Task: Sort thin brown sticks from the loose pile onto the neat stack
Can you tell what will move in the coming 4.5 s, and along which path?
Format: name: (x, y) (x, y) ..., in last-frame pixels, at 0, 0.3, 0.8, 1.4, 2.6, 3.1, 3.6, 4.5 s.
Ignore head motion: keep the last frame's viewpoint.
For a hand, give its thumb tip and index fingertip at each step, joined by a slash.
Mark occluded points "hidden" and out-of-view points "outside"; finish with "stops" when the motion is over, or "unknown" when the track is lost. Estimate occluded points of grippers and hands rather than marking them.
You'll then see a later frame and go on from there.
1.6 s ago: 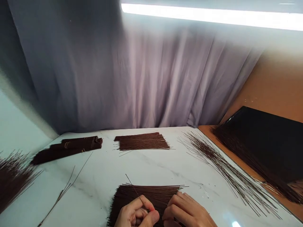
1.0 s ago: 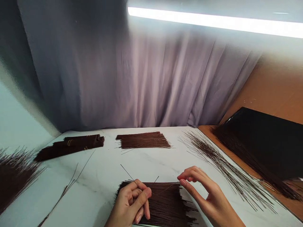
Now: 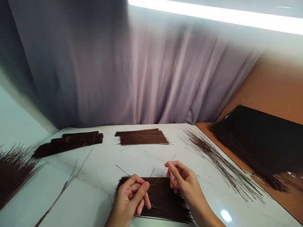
few thin brown sticks: (137, 182) (138, 183) (156, 181) (154, 178) (162, 175) (146, 179) (138, 169) hidden
left hand: (150, 179)/(146, 189) (159, 192)/(152, 199) (156, 189)/(152, 199) (154, 185)/(155, 187) unknown
right hand: (169, 161)/(169, 171) (149, 188)/(150, 176) (160, 168)/(162, 180) (180, 161)/(183, 167) (166, 170)/(165, 188) (162, 178)/(165, 199) unknown

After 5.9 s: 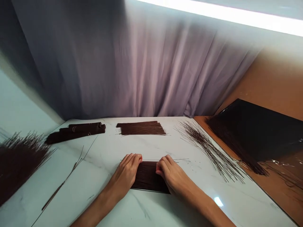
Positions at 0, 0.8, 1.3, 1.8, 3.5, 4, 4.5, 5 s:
few thin brown sticks: hidden (142, 162) (136, 150) (143, 157) (140, 159) (141, 159) stops
left hand: (138, 161)/(143, 165) (141, 160)/(143, 162) (133, 150)/(134, 157) (144, 157)/(144, 166) (144, 157)/(144, 165) (144, 157)/(144, 165) (146, 158)/(145, 163) (145, 161)/(144, 166)
right hand: (158, 168)/(158, 173) (167, 159)/(166, 162) (173, 153)/(172, 157) (165, 167)/(157, 164) unknown

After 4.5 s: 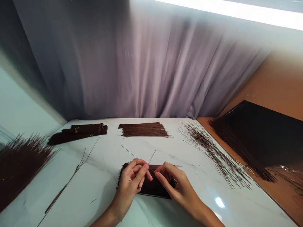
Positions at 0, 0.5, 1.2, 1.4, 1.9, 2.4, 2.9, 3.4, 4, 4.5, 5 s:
few thin brown sticks: (145, 164) (146, 165) (145, 165) (145, 165) (144, 165) (143, 166) (144, 166) (145, 165) (145, 167) (147, 169) (149, 171)
left hand: (149, 163)/(148, 167) (148, 165)/(147, 170) (148, 164)/(147, 171) (148, 165)/(146, 172) (147, 164)/(145, 171) (147, 165)/(146, 173) (148, 166)/(146, 173) (148, 165)/(146, 173) (148, 167)/(148, 176) unknown
right hand: (157, 172)/(157, 178) (158, 175)/(157, 180) (157, 175)/(157, 180) (158, 175)/(157, 181) (158, 176)/(157, 180) (158, 176)/(158, 182) (159, 176)/(159, 183) (159, 176)/(159, 183) (158, 175)/(160, 183) (174, 178)/(172, 186) unknown

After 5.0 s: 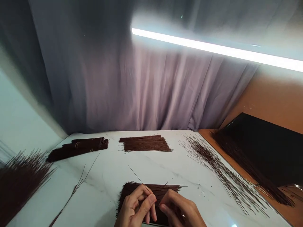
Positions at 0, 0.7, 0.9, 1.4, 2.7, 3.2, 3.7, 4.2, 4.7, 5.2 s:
few thin brown sticks: (152, 194) (149, 191) (149, 189) (155, 210) (146, 200) (150, 215) (151, 209) (150, 205) (151, 166) (223, 169)
left hand: (154, 191)/(153, 205) (153, 189)/(152, 200) (153, 187)/(152, 199) (160, 212)/(157, 226) (158, 202)/(152, 212) (163, 221)/outside (160, 211)/(155, 221) (157, 201)/(152, 212) (154, 165)/(153, 172) (160, 206)/(162, 185)

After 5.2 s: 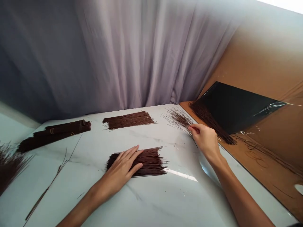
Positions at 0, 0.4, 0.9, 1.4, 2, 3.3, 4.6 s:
left hand: (141, 164)/(144, 149) (141, 169)/(144, 150) (140, 174)/(142, 154) (142, 175)/(141, 152) (127, 123)/(127, 122) (129, 148)/(132, 163) (129, 152)/(133, 163)
right hand: (189, 127)/(187, 129) (180, 132)/(180, 130) (152, 151)/(149, 150) (147, 160)/(147, 154) (148, 155)/(150, 159) (143, 164)/(136, 159) (146, 162)/(140, 159)

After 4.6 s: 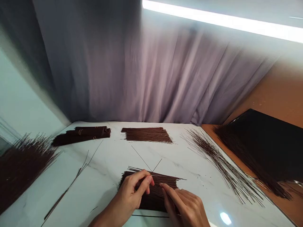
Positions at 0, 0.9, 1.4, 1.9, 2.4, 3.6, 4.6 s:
few thin brown sticks: (151, 172) (148, 173) (148, 177) (149, 180) (149, 179) (153, 188) (150, 179)
left hand: (152, 175)/(153, 188) (152, 171)/(149, 184) (152, 175)/(150, 190) (153, 176)/(151, 194) (153, 176)/(152, 193) (162, 193)/(157, 209) (154, 177)/(153, 193)
right hand: (168, 191)/(161, 185) (165, 193)/(160, 191) (167, 194)/(161, 193) (170, 195)/(163, 194) (170, 193)/(164, 198) (167, 200)/(166, 211) (171, 200)/(171, 214)

